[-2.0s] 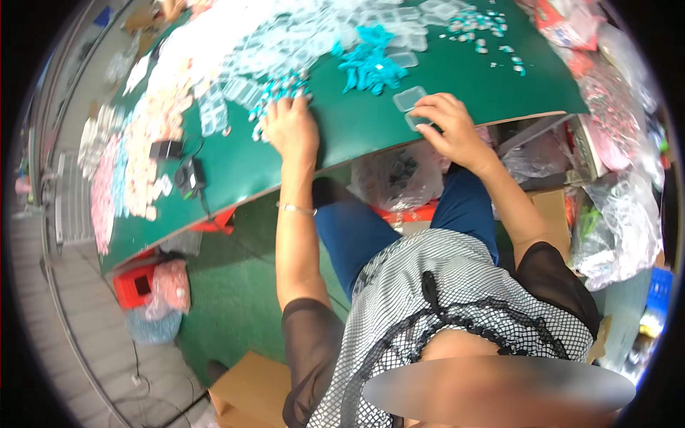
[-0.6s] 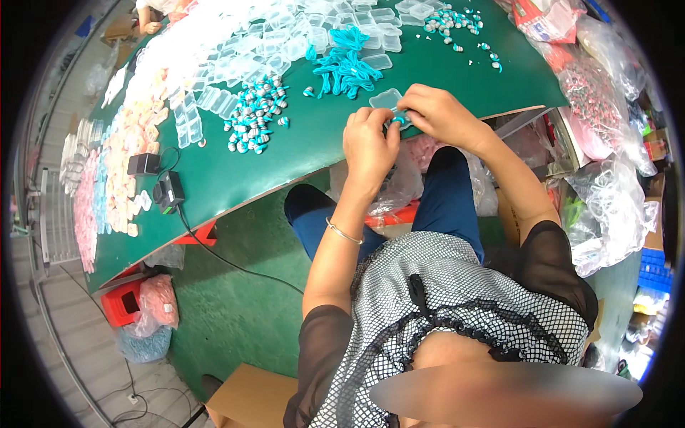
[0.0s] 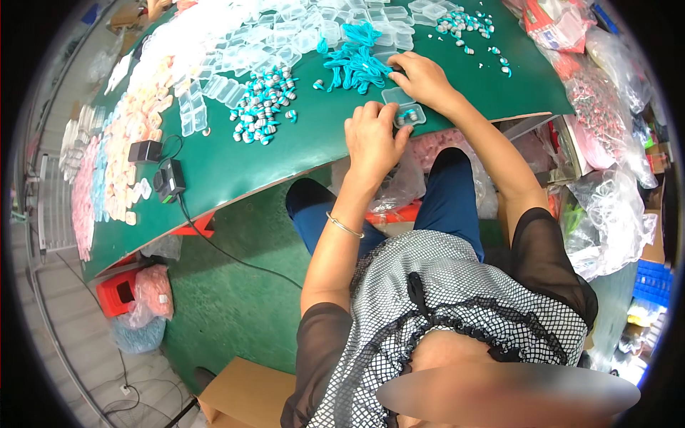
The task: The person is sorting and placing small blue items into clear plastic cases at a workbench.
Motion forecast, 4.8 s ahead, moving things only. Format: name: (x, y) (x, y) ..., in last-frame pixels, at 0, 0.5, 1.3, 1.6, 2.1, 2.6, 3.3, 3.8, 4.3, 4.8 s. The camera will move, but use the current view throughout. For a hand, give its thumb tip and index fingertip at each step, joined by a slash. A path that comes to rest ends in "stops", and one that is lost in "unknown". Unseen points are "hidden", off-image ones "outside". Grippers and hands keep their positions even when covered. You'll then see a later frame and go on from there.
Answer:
clear plastic hinged case: (404, 107) (398, 107) (401, 108) (403, 109) (407, 117) (407, 119) (357, 118) hidden hidden hidden
clear plastic hinged case: hidden hidden hidden hidden hidden hidden hidden (411, 53) (429, 80) (418, 109)
coiled blue cord: (386, 70) (402, 108) (402, 116) (405, 113) (405, 116) (404, 112) (357, 114) hidden hidden hidden
left hand: (407, 130)/(396, 109) (404, 133)/(391, 111) (404, 132)/(394, 111) (404, 132)/(393, 110) (407, 133)/(390, 113) (399, 130)/(395, 106) (355, 133)/(352, 116) (373, 111)/(369, 100) (371, 86)/(370, 74) (372, 79)/(370, 73)
right hand: (395, 72)/(391, 63) (420, 104)/(412, 97) (421, 116)/(409, 109) (413, 91)/(406, 78) (418, 110)/(416, 100) (417, 130)/(415, 114) (399, 50)/(396, 28) (415, 70)/(412, 48) (427, 84)/(423, 54) (451, 114)/(434, 107)

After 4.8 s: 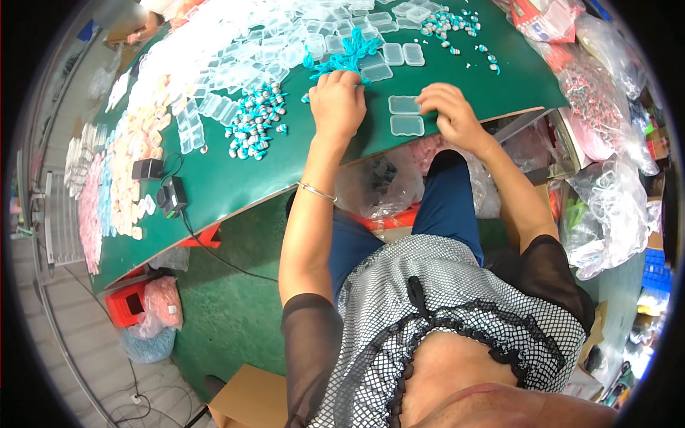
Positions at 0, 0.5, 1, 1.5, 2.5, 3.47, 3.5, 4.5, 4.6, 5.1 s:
clear plastic hinged case: (406, 116) (417, 104) (405, 112) (402, 110) stops
coiled blue cord: (361, 79) (366, 79) (395, 92) (398, 114) stops
blue and grey earplug: hidden hidden hidden hidden (453, 53) (432, 88) (430, 89) (406, 117) stops
blue and grey earplug: (306, 97) (306, 97) (306, 97) (306, 97) hidden (318, 101) (318, 102) (396, 120) stops
left hand: (359, 88)/(356, 83) (369, 85)/(365, 79) (394, 101)/(382, 81) (400, 132)/(389, 104) (333, 108)/(326, 98) (315, 103)/(313, 99) (316, 104)/(313, 100) (396, 120)/(394, 115) (396, 120)/(394, 116) (399, 132)/(388, 112)
right hand: (440, 118)/(421, 112) (422, 118)/(428, 113) (410, 105)/(409, 87) (411, 111)/(407, 104) (455, 56)/(455, 54) (435, 90)/(435, 82) (433, 91)/(433, 83) (410, 115)/(411, 111) (411, 114)/(412, 110) (404, 91)/(397, 80)

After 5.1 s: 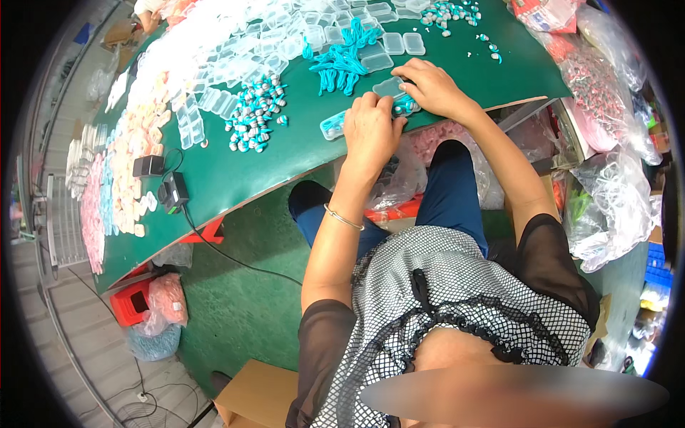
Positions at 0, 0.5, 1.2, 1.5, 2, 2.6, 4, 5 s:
clear plastic hinged case: (398, 97) (403, 102) (406, 108) (408, 107) (409, 108) (410, 107) (399, 112) (385, 114)
clear plastic hinged case: (404, 44) (404, 44) (404, 44) (404, 44) (404, 44) (404, 44) (404, 44) (433, 85)
right hand: (404, 81)/(397, 70) (413, 95)/(409, 81) (414, 111)/(414, 96) (423, 113)/(414, 99) (422, 118)/(415, 101) (415, 116)/(415, 103) (406, 119)/(401, 104) (443, 76)/(440, 62)

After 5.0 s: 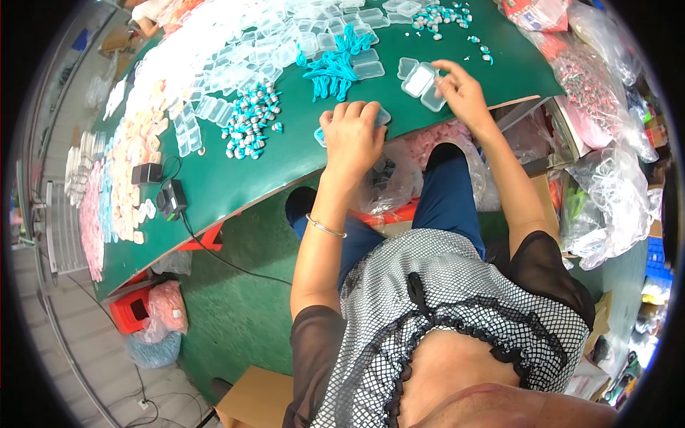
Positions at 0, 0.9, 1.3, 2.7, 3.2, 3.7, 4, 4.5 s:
clear plastic hinged case: (380, 118) (362, 125) (362, 125) hidden hidden hidden hidden hidden
clear plastic hinged case: (427, 88) (396, 106) (396, 108) (398, 105) (407, 113) (407, 112) (400, 106) (396, 105)
coiled blue cord: hidden hidden hidden hidden (344, 90) (341, 91) (397, 91) (398, 112)
blue and grey earplugs: hidden hidden (267, 115) (406, 115) (408, 118) (408, 117) (406, 117) (402, 121)
left hand: (382, 130)/(377, 106) (284, 126)/(275, 119) (280, 129)/(278, 119) (404, 128)/(393, 114) (405, 129)/(393, 113) stops
right hand: (436, 79)/(433, 66) (409, 108)/(408, 98) (419, 63)/(417, 59) (414, 114)/(405, 104) (358, 87)/(348, 82) (353, 85)/(351, 82) (409, 93)/(409, 88) (409, 109)/(408, 103)

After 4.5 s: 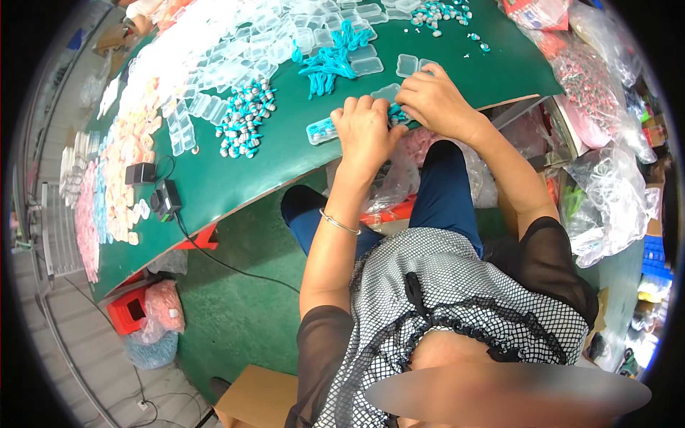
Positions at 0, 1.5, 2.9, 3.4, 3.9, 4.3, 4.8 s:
clear plastic hinged case: (393, 103) hidden (406, 110) (407, 110) (400, 106) stops
right hand: (406, 106)/(406, 101) (409, 90)/(402, 79) (427, 117)/(418, 106) (430, 115)/(423, 99) (410, 115)/(407, 94) stops

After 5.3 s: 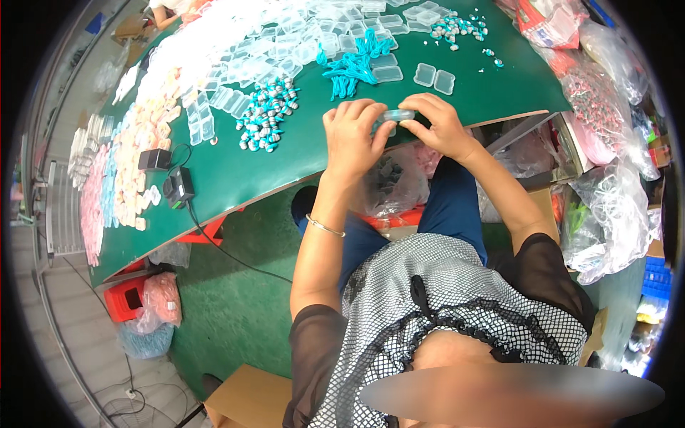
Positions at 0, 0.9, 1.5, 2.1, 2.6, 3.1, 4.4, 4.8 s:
clear plastic hinged case: (397, 116) (361, 112) stops
clear plastic hinged case: (433, 78) (420, 93) (429, 101) (427, 102) stops
blue and grey earplug: hidden hidden hidden (453, 48) (433, 98) (430, 108) stops
left hand: (393, 128)/(385, 109) (364, 131)/(351, 110) (294, 105)/(289, 101) (295, 103)/(293, 98) (419, 107)/(419, 100) (422, 116)/(418, 95) (420, 122)/(413, 99) (421, 122)/(413, 98)
right hand: (405, 123)/(404, 107) (425, 100)/(424, 87) (441, 108)/(444, 111) (453, 53)/(451, 48) (436, 104)/(437, 93) (434, 114)/(434, 103) (435, 104)/(431, 100) (435, 90)/(429, 81)

